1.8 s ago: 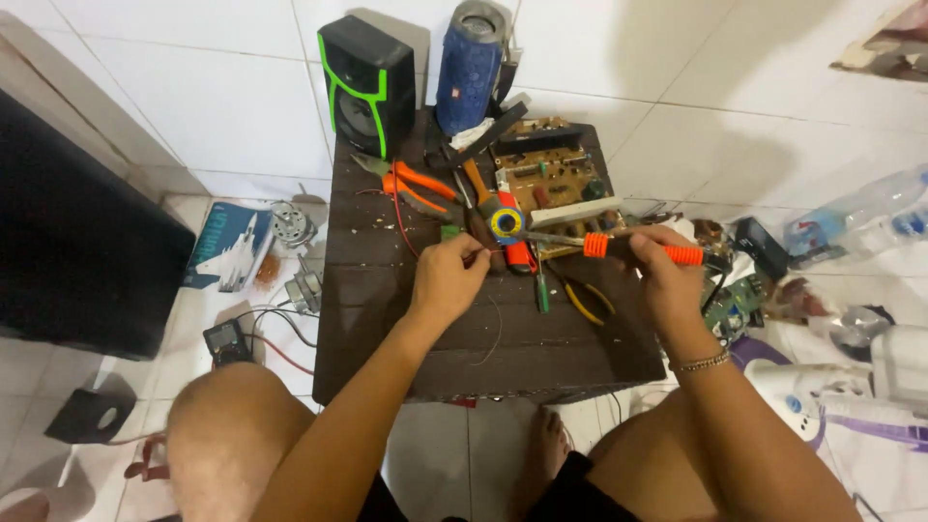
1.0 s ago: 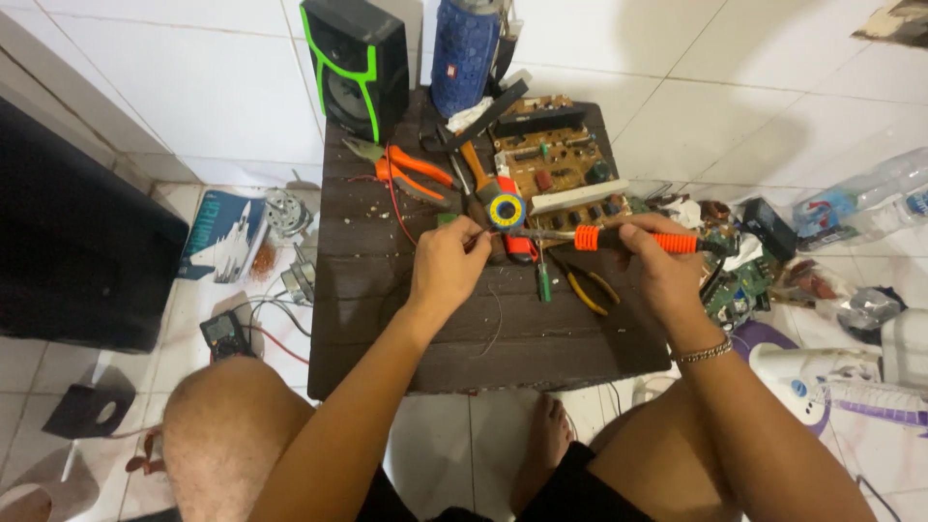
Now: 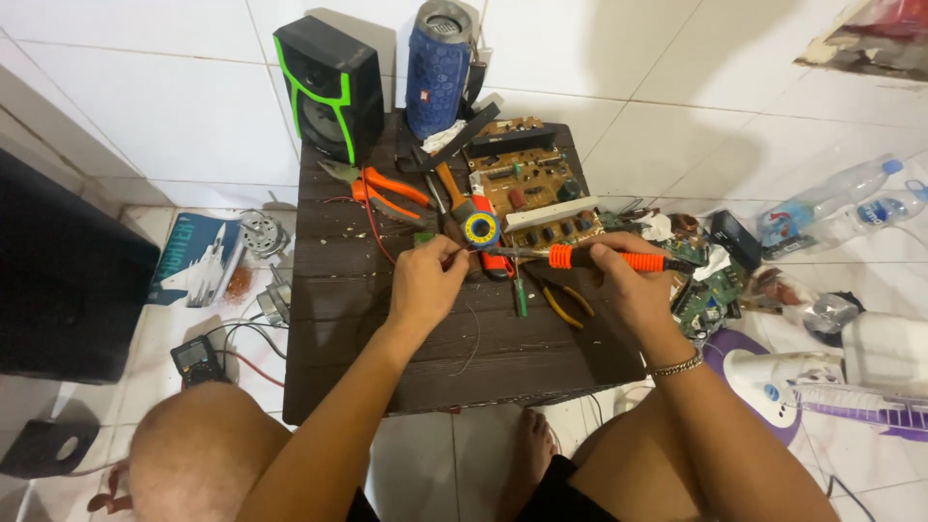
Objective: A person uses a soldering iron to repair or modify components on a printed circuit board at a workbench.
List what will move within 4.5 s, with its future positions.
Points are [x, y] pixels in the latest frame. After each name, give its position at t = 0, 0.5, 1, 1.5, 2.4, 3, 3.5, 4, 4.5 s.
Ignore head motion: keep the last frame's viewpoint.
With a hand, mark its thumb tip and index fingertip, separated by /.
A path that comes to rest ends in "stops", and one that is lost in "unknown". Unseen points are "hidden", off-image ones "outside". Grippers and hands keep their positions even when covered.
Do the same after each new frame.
orange soldering iron: [580, 258] [579, 259] [578, 260] [578, 261] [693, 249] [830, 347] [628, 341] [650, 330] [650, 330]
red and black wire: [374, 229] [372, 229] [373, 229] [373, 228] [374, 227] [394, 211] [409, 202] [393, 201] [374, 215]
left hand: [463, 255]/[460, 254] [465, 255]/[462, 254] [466, 253]/[463, 258] [464, 252]/[463, 260] [468, 256]/[462, 270] [437, 243]/[432, 241] [422, 228]/[419, 230] [428, 236]/[425, 232] [448, 232]/[446, 241]
right hand: [588, 250]/[586, 245] [583, 250]/[580, 244] [585, 253]/[580, 244] [580, 257]/[576, 248] [718, 239]/[724, 248] [848, 344]/[844, 360] [631, 339]/[626, 349] [662, 332]/[652, 340] [545, 309]/[549, 287]

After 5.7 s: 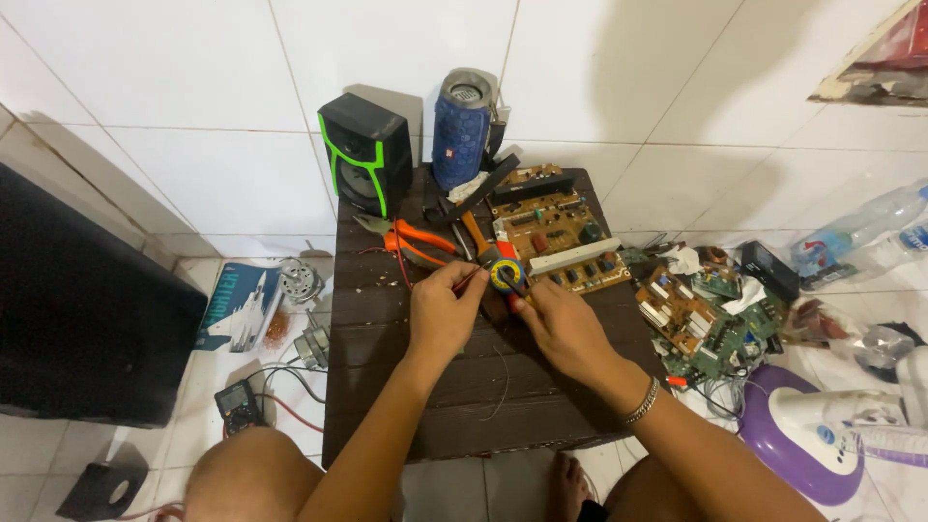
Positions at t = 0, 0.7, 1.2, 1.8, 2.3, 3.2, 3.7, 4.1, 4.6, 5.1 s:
orange soldering iron: [692, 384] [692, 384] [692, 384] [692, 384] [660, 371] [703, 262] [522, 270] [544, 258] [546, 256] [532, 275]
blue and yellow solder spool: [505, 274] [505, 274] [505, 274] [505, 274] [505, 274] [532, 283] [494, 293] [486, 296] [394, 301] [409, 313]
yellow-handled cutters: [522, 296] [591, 317] [581, 337] stops
red and black wire: [402, 265] [387, 257] [369, 267] [341, 259] [355, 271] [362, 278] stops
left hand: [483, 274]/[483, 277] [438, 270]/[443, 273] [440, 301]/[439, 296] [418, 297]/[417, 295] [441, 317]/[438, 313] [556, 292]/[543, 262] [513, 300]/[500, 271] [503, 305]/[497, 271] [411, 298]/[410, 293] [416, 311]/[415, 309]
right hand: [515, 301]/[535, 316] [585, 319]/[602, 331] [587, 338]/[594, 318] [712, 414]/[694, 417] [671, 374]/[669, 382] [652, 269]/[649, 246] [521, 288]/[524, 262] [527, 280]/[527, 258] [561, 269]/[541, 267] [551, 271]/[547, 276]

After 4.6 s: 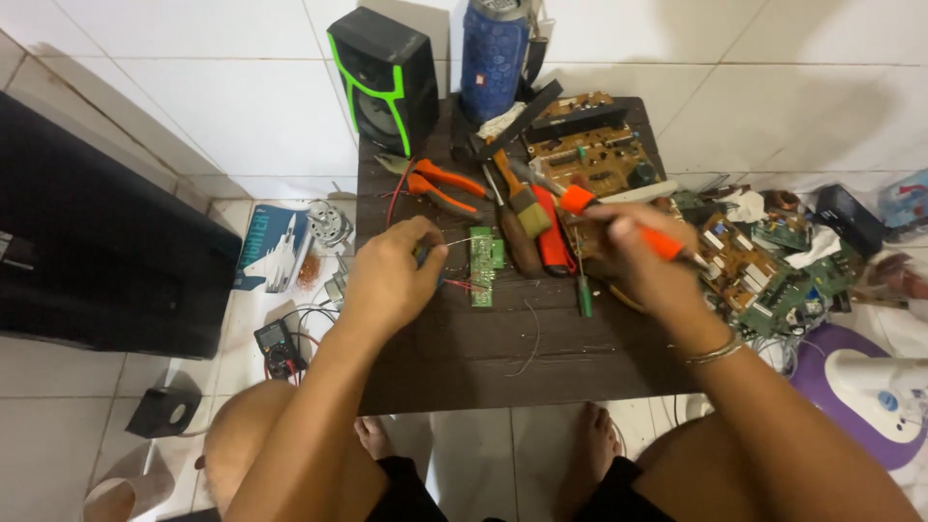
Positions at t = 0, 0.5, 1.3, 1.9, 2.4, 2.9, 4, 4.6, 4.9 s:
orange soldering iron: [600, 212] [587, 236] stops
blue and yellow solder spool: [422, 254] [439, 265] [439, 265] [440, 264] [441, 265] [443, 265] stops
left hand: [439, 251]/[439, 246] [446, 263]/[444, 262] [443, 265]/[443, 264] [444, 264]/[444, 264] [445, 265]/[445, 266] stops
right hand: [613, 222]/[588, 220] [599, 222]/[593, 228] [588, 222]/[587, 232] [587, 220]/[585, 230] [587, 219]/[585, 229] [588, 219]/[586, 229] [588, 221]/[584, 232] stops

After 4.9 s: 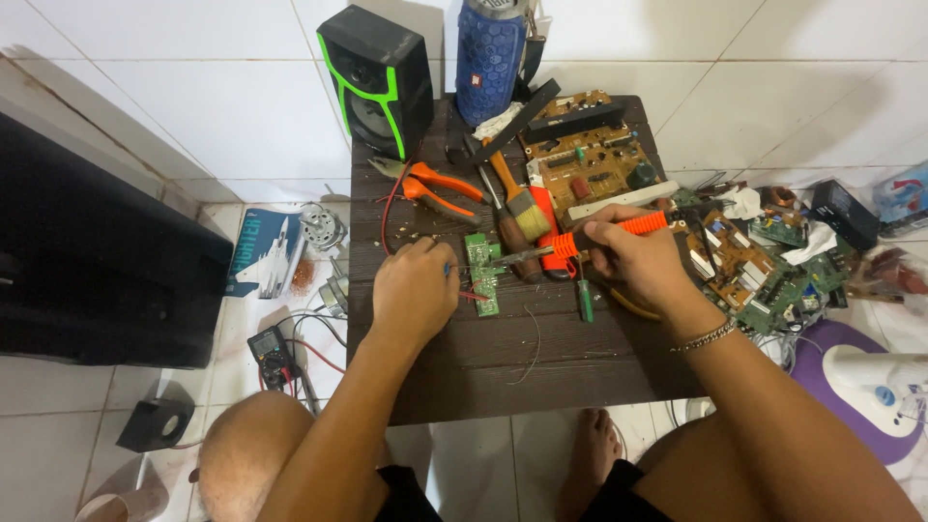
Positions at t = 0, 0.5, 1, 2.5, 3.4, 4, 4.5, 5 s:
orange soldering iron: [584, 239] [587, 240] [584, 240] [583, 242] [583, 234] [583, 234] [592, 231] [543, 260]
blue and yellow solder spool: [447, 271] [448, 270] [450, 268] [453, 268] [454, 267] hidden hidden [485, 293]
left hand: [448, 270]/[448, 269] [449, 270]/[450, 268] [452, 270]/[451, 268] [453, 267]/[452, 263] [454, 269]/[452, 266] [479, 290]/[457, 269] [463, 276]/[448, 266] [499, 277]/[495, 275]
right hand: [587, 229]/[581, 235] [592, 225]/[582, 231] [587, 226]/[579, 231] [590, 226]/[581, 230] [590, 216]/[580, 222] [590, 217]/[579, 226] [604, 216]/[589, 216] [535, 277]/[527, 260]

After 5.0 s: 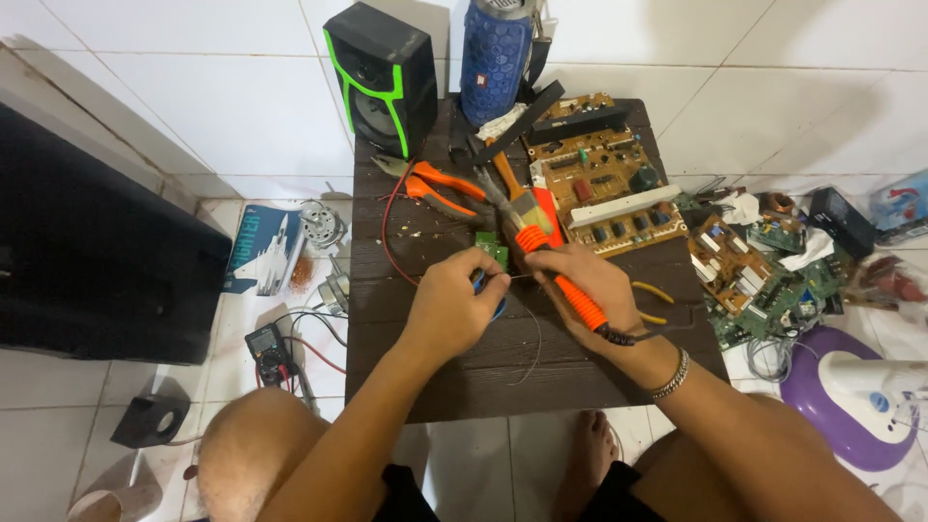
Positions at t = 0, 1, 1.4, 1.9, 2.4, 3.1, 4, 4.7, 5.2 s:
orange soldering iron: [547, 261] [596, 233] [596, 252] stops
blue and yellow solder spool: [489, 293] [433, 265] [446, 268] hidden hidden hidden hidden hidden hidden
left hand: [503, 277]/[499, 275] [452, 259]/[444, 256] [451, 266]/[451, 259] [453, 272]/[454, 269] [453, 269]/[455, 267] [454, 268]/[454, 268] [453, 268]/[455, 266] [449, 266]/[450, 264] [455, 273]/[454, 270]
right hand: [538, 277]/[531, 261] [601, 239]/[582, 229] [610, 232]/[600, 243] [600, 229]/[584, 243] [600, 233]/[583, 245] [602, 233]/[584, 243] [603, 233]/[582, 240] [605, 235]/[585, 241] [610, 233]/[591, 242]

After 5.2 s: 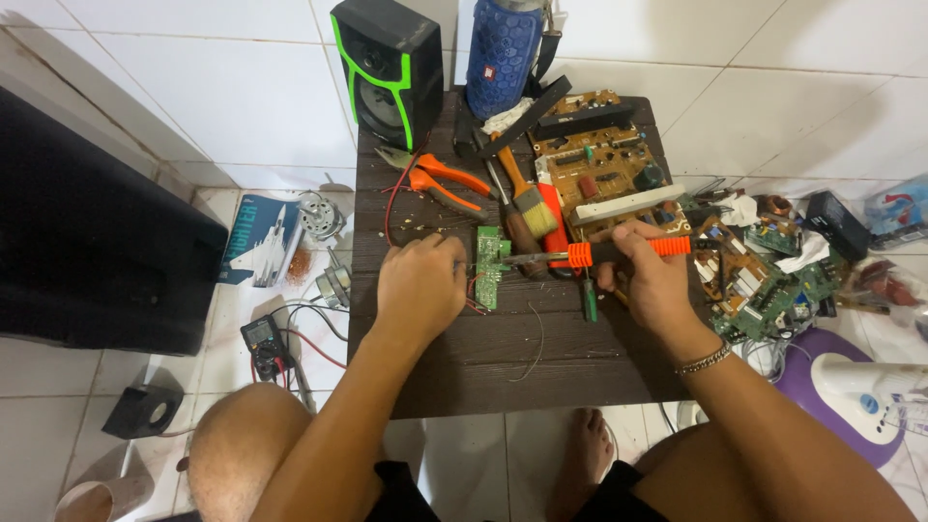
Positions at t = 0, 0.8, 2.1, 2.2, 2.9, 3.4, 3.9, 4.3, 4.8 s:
orange soldering iron: [600, 252] [595, 263] [582, 302] stops
right hand: [617, 230]/[597, 240] [607, 244]/[591, 250] [590, 303]/[576, 290] stops

